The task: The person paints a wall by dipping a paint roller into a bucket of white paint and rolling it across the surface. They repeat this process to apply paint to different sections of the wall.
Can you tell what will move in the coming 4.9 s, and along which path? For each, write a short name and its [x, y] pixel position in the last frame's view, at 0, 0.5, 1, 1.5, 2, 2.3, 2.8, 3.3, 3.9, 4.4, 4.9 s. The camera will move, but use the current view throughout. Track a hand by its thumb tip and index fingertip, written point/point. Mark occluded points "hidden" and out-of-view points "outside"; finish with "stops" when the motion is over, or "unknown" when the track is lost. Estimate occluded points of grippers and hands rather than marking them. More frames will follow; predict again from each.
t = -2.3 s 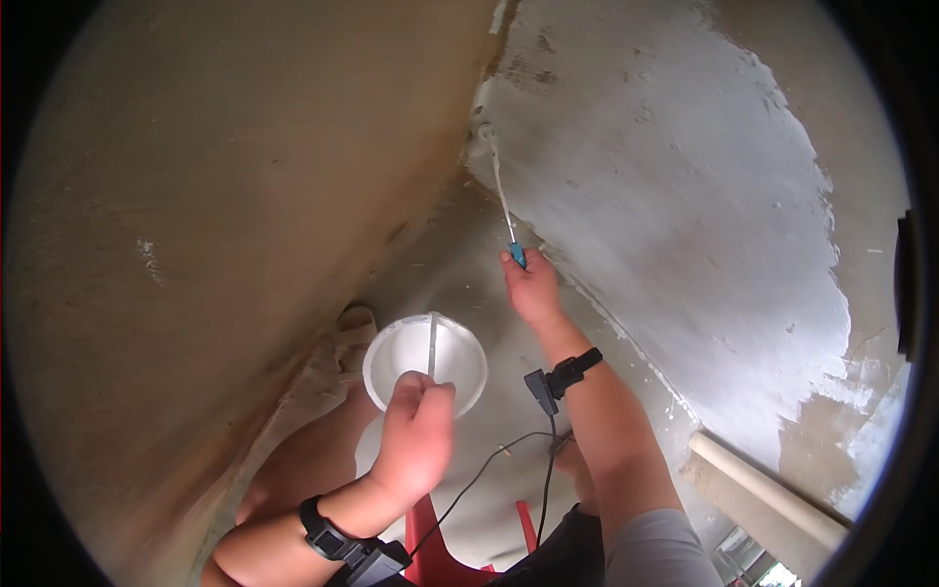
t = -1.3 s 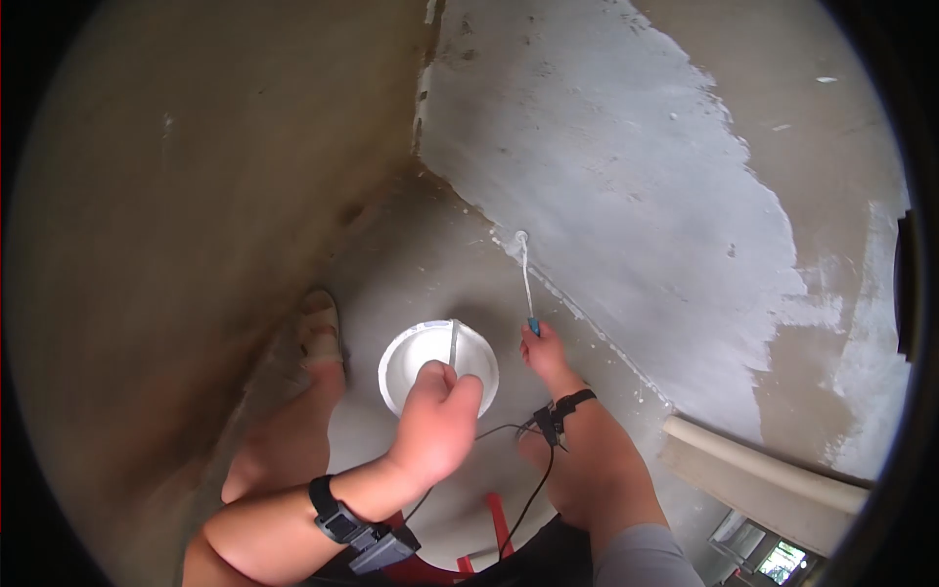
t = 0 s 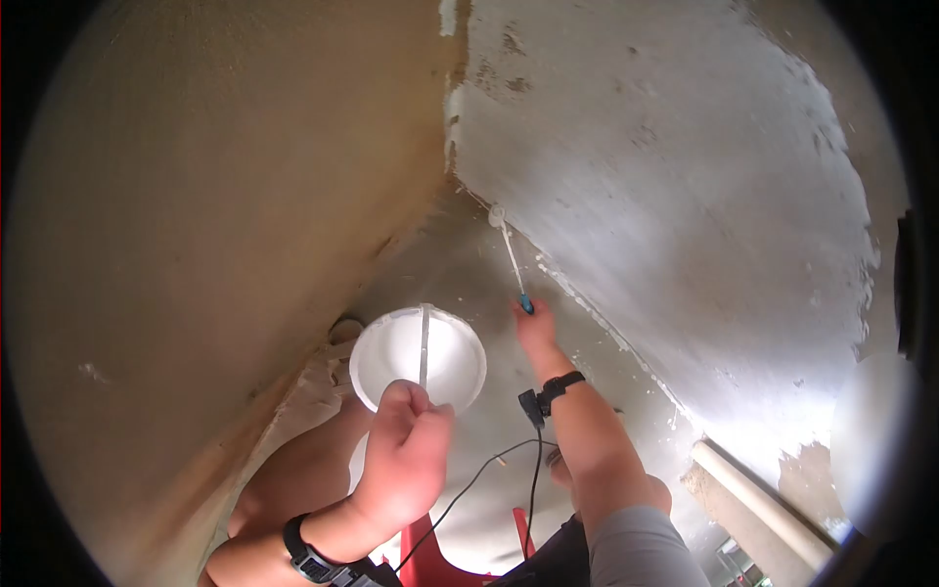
small paint roller with blue handle: [512, 260] [567, 318] [511, 260] [500, 278] [496, 247] [491, 222] [488, 245] [472, 213] [467, 208] [480, 212] [588, 338]
white paint bucket: [418, 364] [503, 448] [411, 420] [399, 437] [391, 443] [372, 419] [385, 438] [381, 419] [390, 416] [382, 417] [404, 459]
left hand: [440, 408]/[432, 416] [518, 480]/[503, 484] [452, 468]/[438, 472] [428, 477]/[414, 485] [420, 474]/[416, 477] [389, 463]/[388, 466] [400, 473]/[395, 477] [398, 454]/[399, 453] [407, 453]/[397, 452] [410, 453]/[402, 457] [430, 483]/[419, 483]
right hand: [513, 303]/[522, 309] [563, 360]/[569, 364] [513, 304]/[521, 312] [512, 333]/[513, 332] [504, 264]/[510, 270] [475, 252]/[479, 257] [499, 267]/[499, 276] [463, 231]/[466, 235] [472, 230]/[472, 234] [497, 229]/[497, 231] [611, 385]/[611, 386]

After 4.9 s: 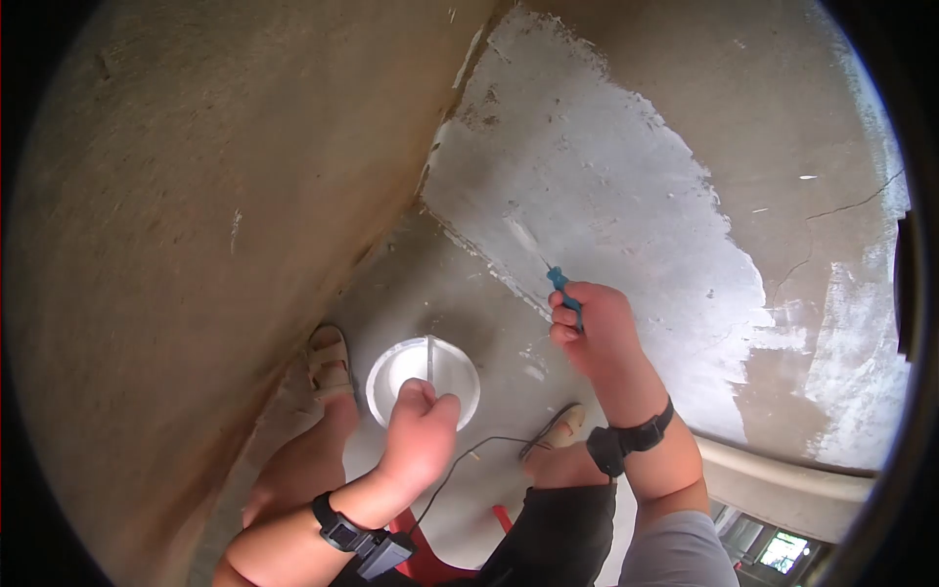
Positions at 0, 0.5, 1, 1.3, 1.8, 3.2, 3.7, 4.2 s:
small paint roller with blue handle: [544, 264] [466, 243] [578, 298] [681, 374] [710, 549] [676, 586] [672, 574] outside
white paint bucket: [423, 383] [400, 364] [431, 396] [487, 448] [512, 513] [589, 561] [596, 564] [585, 537]
left hand: [447, 400]/[436, 405] [426, 397]/[419, 399] [459, 407]/[446, 412] [520, 445]/[505, 448] [535, 502]/[525, 497] [624, 555]/[612, 544] [640, 541]/[625, 550] [615, 519]/[606, 524]
right hand: [566, 293]/[566, 294] [463, 257]/[462, 261] [603, 334]/[596, 331] [700, 423]/[689, 409] [687, 585]/[688, 568] outside outside outside

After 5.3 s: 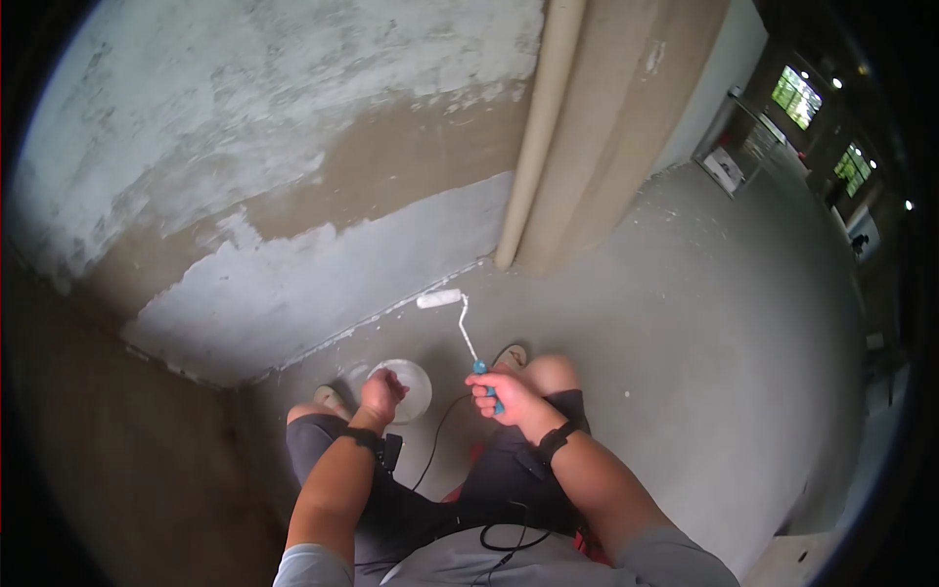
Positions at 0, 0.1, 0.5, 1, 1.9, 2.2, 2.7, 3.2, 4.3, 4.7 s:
small paint roller with blue handle: [465, 335] [466, 334] [425, 306] [379, 230] [374, 244] [376, 253] [374, 254] [353, 235] [360, 260] [345, 226]
white paint bucket: [398, 392] [399, 393] [396, 398] [381, 367] [367, 338] [371, 328] [373, 318] [358, 313] [360, 327] [355, 303]
left hand: [387, 370]/[393, 376] [389, 373]/[393, 380] [392, 374]/[397, 379] [377, 352]/[388, 360] [370, 312]/[378, 323] [377, 310]/[385, 321] [385, 287]/[390, 312] [371, 286]/[395, 307] [379, 295]/[396, 322] [369, 287]/[388, 302]
right hand: [475, 379]/[472, 383] [474, 378]/[471, 383] [442, 349]/[438, 354] [392, 272]/[392, 278] [391, 279]/[386, 289] [393, 285]/[391, 295] [387, 292]/[384, 297] [370, 277]/[367, 286] [376, 291]/[375, 305] [359, 270]/[357, 279]

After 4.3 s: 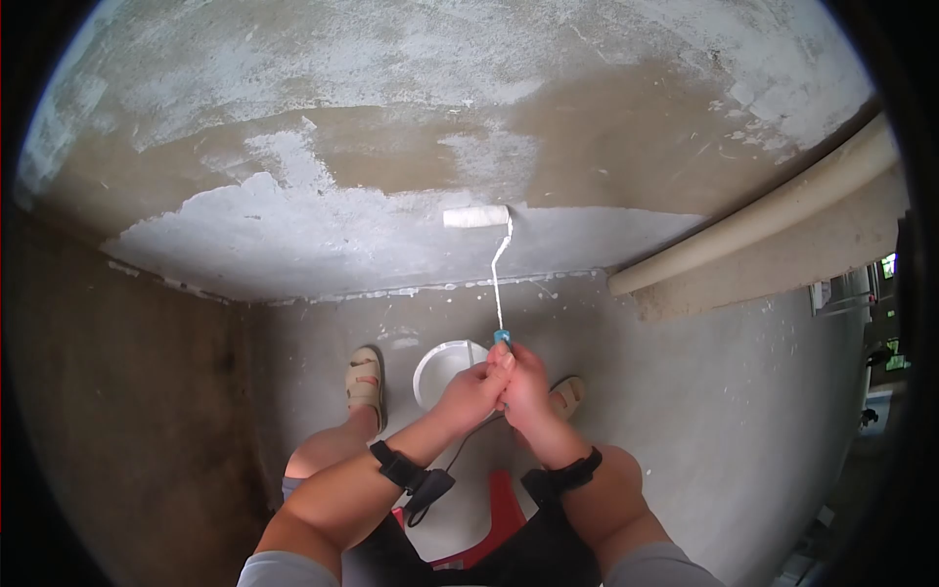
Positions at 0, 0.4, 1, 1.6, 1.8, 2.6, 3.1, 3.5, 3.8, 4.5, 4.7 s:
small paint roller with blue handle: [494, 274] [502, 224] [494, 219] [489, 232] [481, 213] [498, 253] [468, 224] [446, 210] [492, 241] [462, 233] [428, 220]
white paint bucket: [456, 382] [465, 352] [443, 363] [460, 367] [465, 361] [438, 364] [458, 354] [435, 342] [451, 353] [454, 361] [426, 356]
left hand: [507, 356]/[508, 388] [504, 354]/[512, 364] [490, 347]/[495, 358] [497, 355]/[501, 359] [485, 343]/[498, 354] [504, 358]/[480, 354] [503, 346]/[488, 350] [486, 330]/[475, 333] [519, 346]/[491, 346] [494, 346]/[484, 354] [461, 335]/[459, 348]
right hand: [503, 341]/[492, 359] [501, 321]/[490, 333] [491, 310]/[476, 321] [493, 317]/[483, 329] [480, 307]/[471, 316] [503, 328]/[498, 336] [488, 313]/[487, 314] [471, 299]/[470, 297] [518, 317]/[520, 317] [495, 313]/[500, 313] [452, 306]/[455, 306]

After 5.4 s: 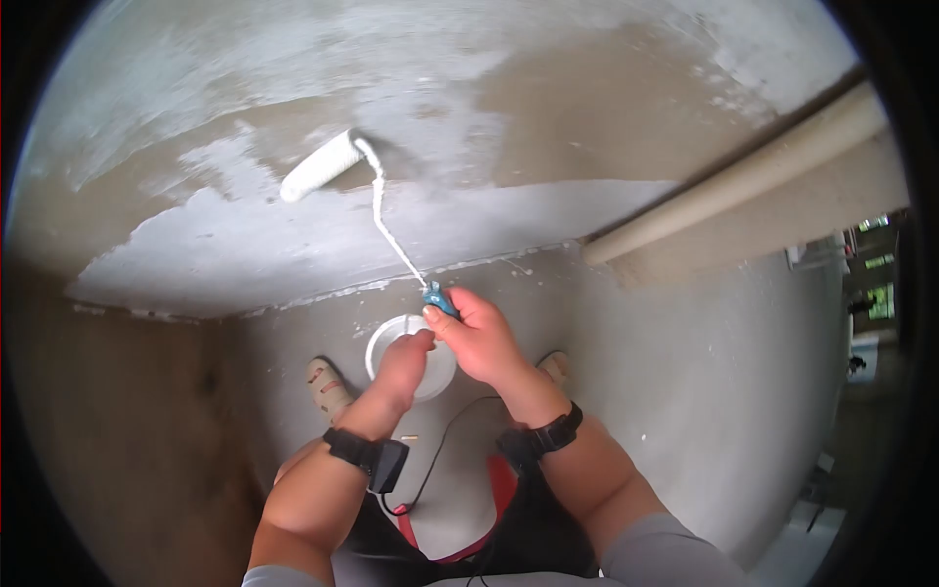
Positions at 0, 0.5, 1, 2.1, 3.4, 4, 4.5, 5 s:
small paint roller with blue handle: [380, 223] [540, 251] [539, 218] [505, 247] [565, 201] [463, 272] [584, 215] [481, 268]
white paint bucket: [409, 358] [458, 365] [473, 363] [431, 352] [421, 351] [414, 356] [432, 351] [436, 353]
left hand: [425, 331]/[432, 344] [455, 330]/[453, 344] [473, 333]/[472, 345] [450, 333]/[452, 344] [449, 334]/[453, 345] [447, 331]/[451, 344] [459, 331]/[460, 341] [465, 332]/[464, 345]
right hand: [428, 312]/[429, 315] [561, 326]/[559, 338] [547, 309]/[532, 320] [499, 310]/[486, 324] [507, 278]/[507, 294] [463, 348]/[469, 364] [535, 280]/[528, 300] [477, 340]/[484, 354]

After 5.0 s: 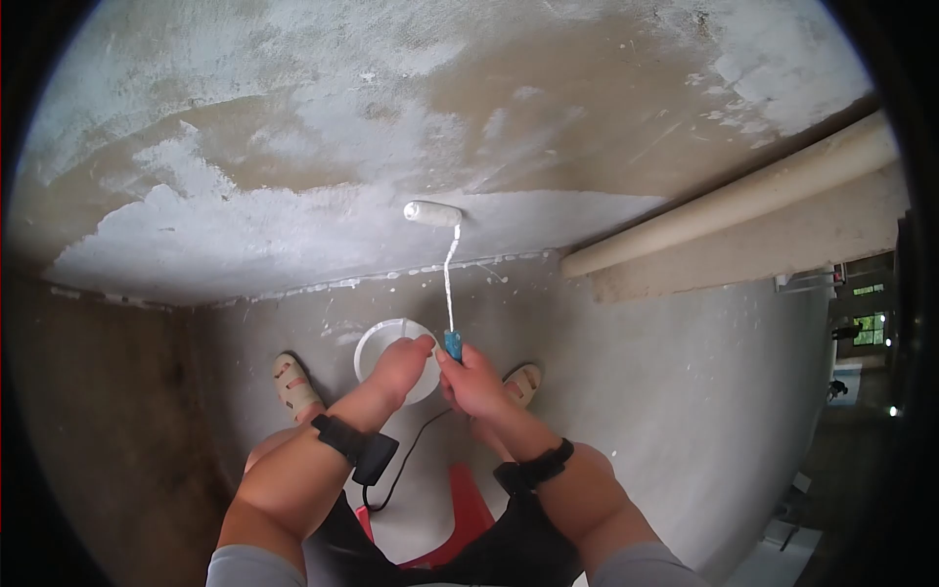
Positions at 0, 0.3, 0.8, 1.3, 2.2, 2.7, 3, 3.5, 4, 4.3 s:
small paint roller with blue handle: [448, 276] [449, 275] [516, 216] [481, 216] [331, 242] [345, 277] [344, 278] [314, 184] [371, 260] [373, 257]
white paint bucket: [398, 361] [397, 352] [397, 364] [377, 360] [336, 401] [327, 404] [329, 399] [322, 381] [319, 386] [322, 399]
left hand: [428, 341]/[428, 353] [430, 337]/[432, 349] [430, 341]/[428, 354] [407, 341]/[415, 357] [349, 360]/[372, 368] [337, 361]/[359, 374] [336, 362]/[359, 371] [329, 342]/[356, 352] [326, 354]/[341, 363] [332, 364]/[340, 372]
right hand: [439, 351]/[445, 366] [441, 352]/[444, 366] [479, 302]/[480, 308] [427, 307]/[425, 310] [336, 357]/[349, 351] [350, 378]/[354, 378] [349, 381]/[355, 379] [314, 324]/[316, 312] [384, 356]/[394, 356] [390, 349]/[401, 350]

